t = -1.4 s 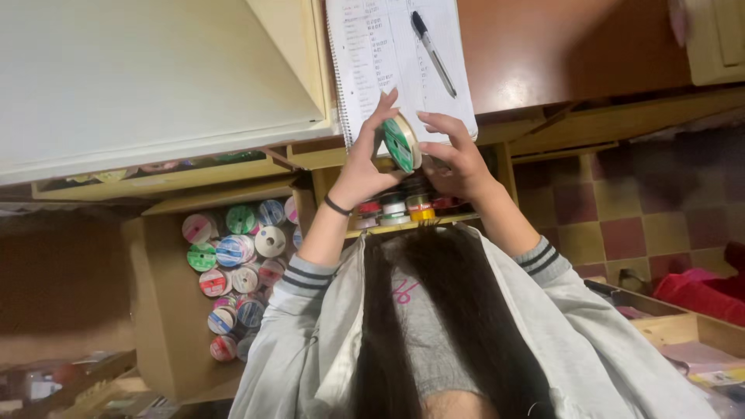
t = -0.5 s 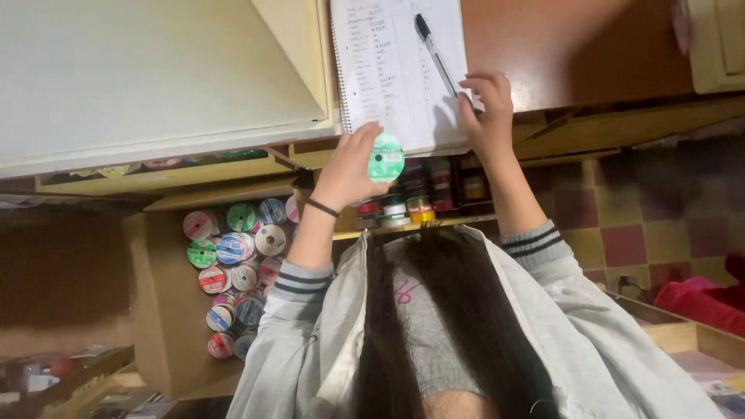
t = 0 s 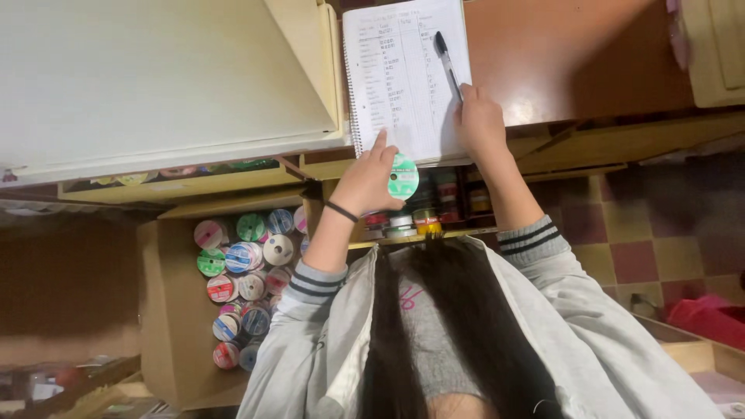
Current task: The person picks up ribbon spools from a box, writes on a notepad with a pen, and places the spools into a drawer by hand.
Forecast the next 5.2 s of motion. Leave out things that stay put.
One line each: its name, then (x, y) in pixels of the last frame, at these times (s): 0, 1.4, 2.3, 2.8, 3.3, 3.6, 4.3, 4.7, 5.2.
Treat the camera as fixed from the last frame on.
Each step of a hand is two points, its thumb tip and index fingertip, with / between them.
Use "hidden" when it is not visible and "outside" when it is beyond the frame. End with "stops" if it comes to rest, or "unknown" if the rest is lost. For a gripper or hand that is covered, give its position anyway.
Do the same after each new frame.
cream ribbon spool with green label: (400, 177) (385, 174) (380, 159) (356, 164) (355, 166) (357, 166) (353, 177) (352, 199) (351, 240)
ballpoint pen with black cap: (449, 68) (494, 87) (487, 95) (452, 120) (424, 119) (422, 120) (418, 91) (415, 111) (415, 111)
left hand: (400, 209)/(395, 155) (392, 204)/(392, 150) (399, 188)/(375, 128) (373, 194)/(349, 138) (371, 195)/(347, 140) (370, 197)/(350, 140) (369, 202)/(346, 151) (366, 224)/(344, 173) (353, 258)/(336, 235)
right hand: (459, 108)/(463, 91) (451, 92)/(454, 92) (435, 111)/(435, 107) (408, 128)/(407, 122) (382, 141)/(383, 136) (384, 140)/(383, 136) (420, 123)/(421, 116) (379, 201)/(378, 192) (364, 234)/(364, 226)

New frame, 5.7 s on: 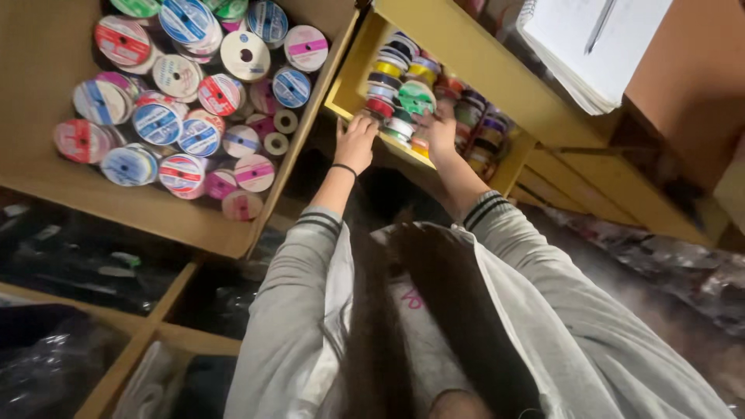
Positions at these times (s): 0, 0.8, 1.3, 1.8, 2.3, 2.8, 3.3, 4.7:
cream ribbon spool with green label: (416, 99) (375, 31) hidden hidden hidden hidden hidden hidden
navy ribbon spool with blue label: (291, 87) (291, 87) (291, 87) (291, 87) (291, 87) (291, 87) (291, 87) (381, 89)
left hand: (369, 152)/(377, 123) (360, 134)/(368, 123) (354, 132)/(363, 120) (354, 130)/(365, 120) (361, 144)/(369, 117) (341, 102)/(344, 82) (278, 82)/(265, 73) (386, 88)/(388, 64)
right hand: (426, 108)/(431, 103) (388, 40)/(381, 22) (414, 74)/(427, 36) (441, 82)/(423, 44) (419, 52)/(418, 45) (352, 85)/(344, 65) (292, 54)/(289, 50) (421, 97)/(430, 81)

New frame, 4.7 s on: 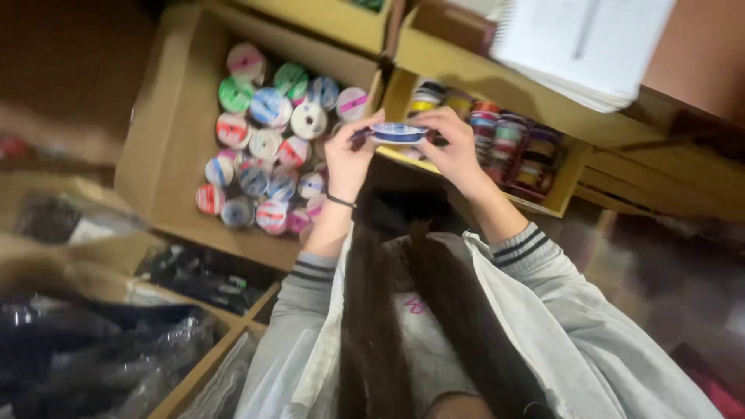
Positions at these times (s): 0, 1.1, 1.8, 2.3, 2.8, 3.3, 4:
ballpoint pen with black cap: (583, 23) (583, 23) outside outside outside outside outside
navy ribbon spool with blue label: (398, 133) (511, 131) (547, 43) (553, 17) (558, 19) (556, 22) (546, 40)
left hand: (384, 136)/(378, 118) (563, 147)/(572, 148) outside outside outside outside (591, 1)/outside
right hand: (408, 139)/(413, 125) (539, 153)/(549, 129) (579, 54)/outside outside outside outside outside

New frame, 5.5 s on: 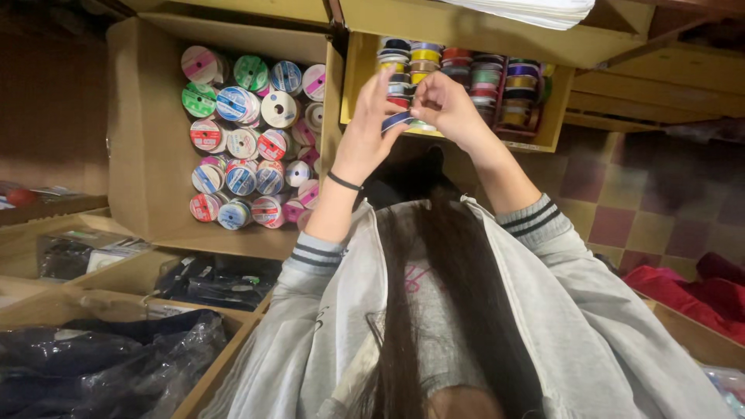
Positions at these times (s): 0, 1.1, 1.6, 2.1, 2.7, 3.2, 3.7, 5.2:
navy ribbon spool with blue label: (397, 120) (369, 99) (371, 109) hidden hidden hidden hidden hidden
navy ribbon spool with pink-striped label: (315, 81) (315, 81) (315, 81) (315, 81) (315, 81) (315, 81) (315, 81) (326, 94)
left hand: (407, 124)/(389, 72) (361, 92)/(333, 43) (353, 83)/(348, 55) (350, 82)/(352, 59) (353, 87)/(355, 64) (352, 87)/(354, 66) (352, 86)/(353, 65) (308, 107)/(302, 111)
right hand: (410, 110)/(419, 97) (376, 100)/(379, 94) (362, 110)/(369, 102) (357, 113)/(363, 111) (371, 129)/(368, 129) (372, 129)/(375, 127) (360, 128)/(357, 125) (379, 101)/(374, 75)

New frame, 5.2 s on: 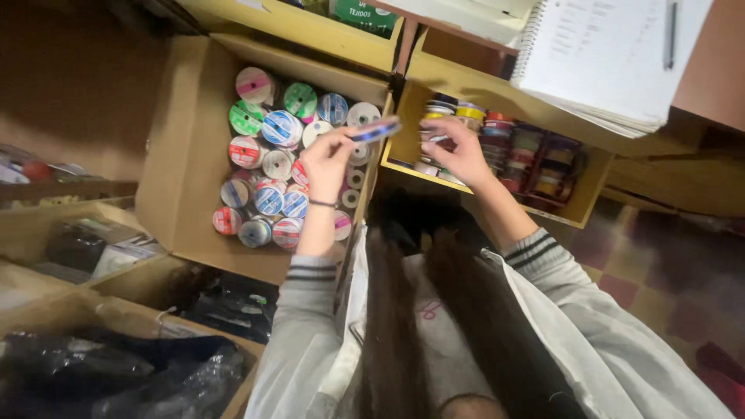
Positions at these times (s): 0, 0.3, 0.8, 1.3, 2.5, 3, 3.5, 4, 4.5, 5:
ballpoint pen with black cap: (670, 33) (670, 33) (670, 33) outside outside outside hidden hidden hidden hidden
navy ribbon spool with pink-striped label: (375, 129) (445, 169) (555, 129) (605, 53) (613, 50) (607, 51) (537, 129) (432, 164) (412, 148) (404, 160)
left hand: (357, 140)/(352, 143) (420, 174)/(410, 172) (566, 137)/(555, 106) (624, 49)/(625, 1) (638, 40)/outside (623, 43)/outside (535, 134)/(539, 128) (434, 167)/(432, 157) (398, 149)/(400, 130) (400, 132)/(401, 121)
right hand: (426, 145)/(426, 122) (464, 185)/(472, 164) (642, 131)/(641, 125) (679, 32)/(687, 13) outside outside (706, 57)/(713, 81) (448, 181)/(449, 157) (420, 153)/(424, 154) (411, 161)/(405, 152)

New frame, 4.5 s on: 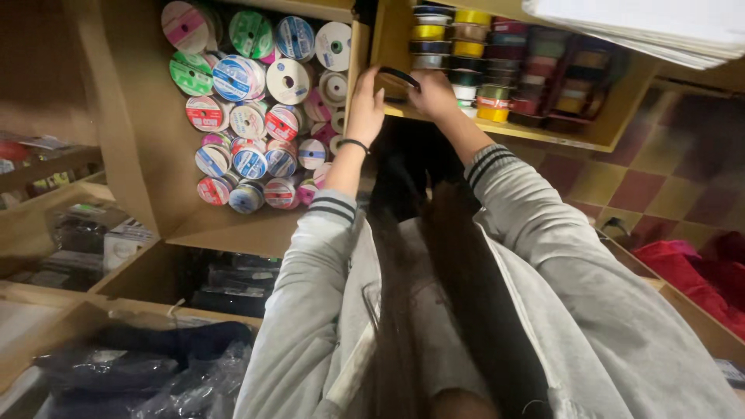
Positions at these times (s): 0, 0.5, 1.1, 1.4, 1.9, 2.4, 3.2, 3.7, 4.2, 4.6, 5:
navy ribbon spool with pink-striped label: (398, 79) (392, 91) (392, 91) (392, 93) (392, 93) (392, 93) hidden hidden hidden hidden hidden
light blue ribbon spool with blue label: (294, 38) (294, 38) (294, 38) (294, 38) (294, 38) (294, 38) (294, 38) (295, 37) (274, 49) (338, 44) (554, 52)
left hand: (379, 90)/(378, 64) (374, 79)/(374, 59) (377, 81)/(376, 63) (370, 90)/(367, 69) (342, 123)/(336, 106) (354, 147)/(333, 130) (306, 129)/(300, 128) (299, 151)/(292, 149) (291, 125)/(282, 118) (362, 88)/(306, 4) (525, 40)/outside
right hand: (409, 88)/(414, 87) (400, 94)/(392, 82) (403, 97)/(396, 91) (435, 88)/(418, 78) (429, 106)/(421, 98) (430, 104)/(421, 96) (296, 83)/(291, 66) (307, 45)/(291, 26) (294, 78)/(267, 24) (358, 89)/outside (522, 104)/outside

